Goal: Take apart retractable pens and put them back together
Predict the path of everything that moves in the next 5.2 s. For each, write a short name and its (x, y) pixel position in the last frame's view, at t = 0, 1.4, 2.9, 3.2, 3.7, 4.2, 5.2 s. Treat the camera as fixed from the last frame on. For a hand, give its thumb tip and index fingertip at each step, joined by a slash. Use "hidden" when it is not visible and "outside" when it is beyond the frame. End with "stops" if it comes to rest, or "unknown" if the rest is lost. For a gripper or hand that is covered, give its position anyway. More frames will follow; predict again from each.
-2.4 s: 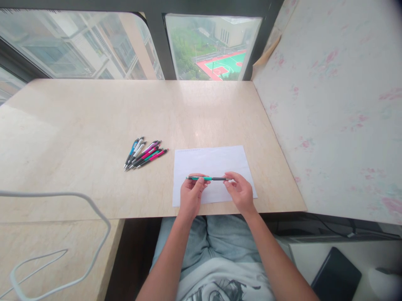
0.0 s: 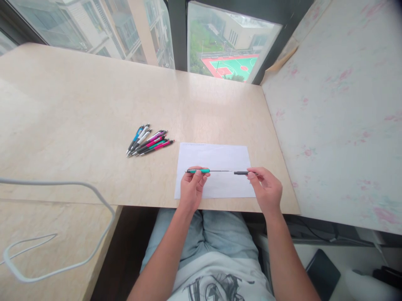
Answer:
black pen grip and tip section: (241, 173) (236, 160) stops
thin ink refill: (215, 171) (217, 172) (214, 174) (214, 173) (214, 173) (221, 175) (231, 161)
tiny metal pen spring: (227, 171) (229, 173) (228, 175) (235, 167) (231, 163) stops
right hand: (250, 174)/(247, 173) (236, 165)/(238, 162) (232, 176)/(229, 179) (237, 169)/(235, 170) (233, 166)/(229, 165) (232, 179)/(228, 181) (234, 173)/(233, 171)

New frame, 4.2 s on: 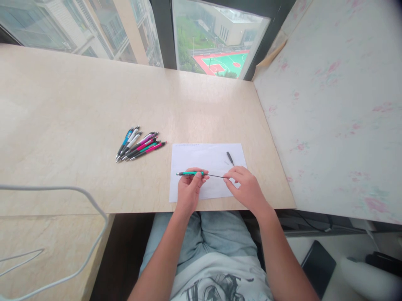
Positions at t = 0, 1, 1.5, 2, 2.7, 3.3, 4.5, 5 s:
thin ink refill: (215, 176) (226, 160) (223, 160) (224, 161) (224, 161) (226, 159) (213, 160) (213, 160)
right hand: (227, 179)/(223, 181) (229, 172)/(228, 170) (230, 171)/(228, 174) (236, 162)/(235, 157) (235, 163)/(233, 159) (230, 169)/(229, 172) (233, 168)/(232, 163) (224, 172)/(223, 174)

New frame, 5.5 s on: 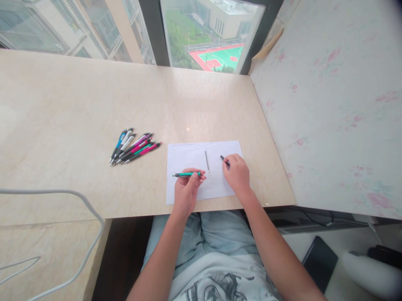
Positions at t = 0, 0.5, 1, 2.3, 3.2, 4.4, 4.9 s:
black pen grip and tip section: (225, 161) (228, 154) stops
thin ink refill: (207, 161) (207, 161) (213, 158) (223, 155) stops
left hand: (198, 174)/(198, 173) (198, 174)/(198, 173) (197, 174)/(198, 173) (201, 173)/(200, 172) (206, 174)/(198, 170) (199, 176)/(196, 174) (199, 176)/(196, 174)
right hand: (226, 163)/(224, 164) (226, 155)/(227, 153) (217, 166)/(218, 168) (214, 170)/(207, 175) (208, 171)/(206, 173) (224, 162)/(221, 162) (222, 158)/(220, 155)

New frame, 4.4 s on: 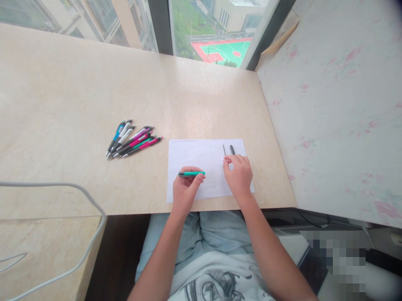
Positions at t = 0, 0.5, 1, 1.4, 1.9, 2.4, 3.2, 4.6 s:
green pen barrel with clip: (192, 174) (191, 175) (195, 172) (207, 176) (208, 177) (210, 176) (204, 175) (195, 168)
left hand: (202, 175)/(199, 173) (202, 175)/(198, 173) (207, 173)/(202, 171) (210, 179)/(212, 174) (214, 183)/(210, 168) (213, 185)/(209, 165) (206, 181)/(201, 163) (200, 173)/(188, 160)
right hand: (227, 161)/(224, 161) (225, 157)/(223, 154) (217, 166)/(208, 168) (215, 169)/(209, 167) (214, 168)/(206, 167) (216, 164)/(204, 164) (216, 164)/(206, 163) (222, 165)/(214, 164)

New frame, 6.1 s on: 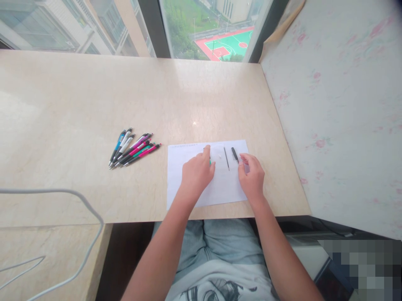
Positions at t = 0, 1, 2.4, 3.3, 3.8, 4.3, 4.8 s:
left hand: (212, 164)/(208, 148) (198, 176)/(198, 179) (198, 176)/(198, 179) (200, 184)/(201, 187) (200, 185)/(201, 187) (199, 168)/(197, 158) (208, 157)/(208, 156)
right hand: (243, 163)/(239, 156) (243, 165)/(239, 158) (245, 165)/(240, 158) (233, 179)/(227, 177) (232, 180)/(227, 179) (233, 173)/(229, 172) (222, 159)/(222, 160)

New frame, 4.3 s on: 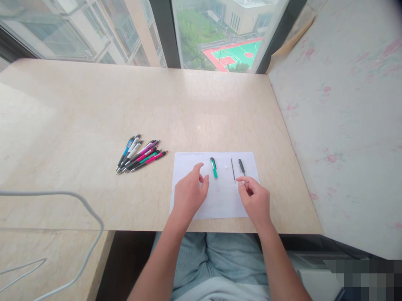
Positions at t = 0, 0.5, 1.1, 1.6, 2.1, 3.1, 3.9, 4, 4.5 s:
green pen barrel with clip: (214, 167) (210, 165) (204, 162) (205, 181) (206, 181) (213, 180) (201, 177) (203, 178) (204, 180)
small white plastic clicker piece: (226, 166) (227, 166) (221, 175) (221, 187) (217, 185) (218, 185) hidden hidden hidden
left hand: (206, 177)/(204, 166) (215, 166)/(214, 165) (205, 158)/(207, 160) (204, 177)/(203, 180) (205, 178)/(203, 181) (210, 179)/(211, 181) (199, 174)/(201, 173) (200, 175)/(203, 175) (201, 178)/(204, 177)
right hand: (241, 184)/(236, 183) (229, 168)/(228, 169) (225, 176)/(224, 179) (225, 187)/(223, 190) (222, 185)/(220, 188) (224, 185)/(221, 185) (247, 176)/(244, 172) (246, 174)/(242, 168) (244, 173)/(239, 166)

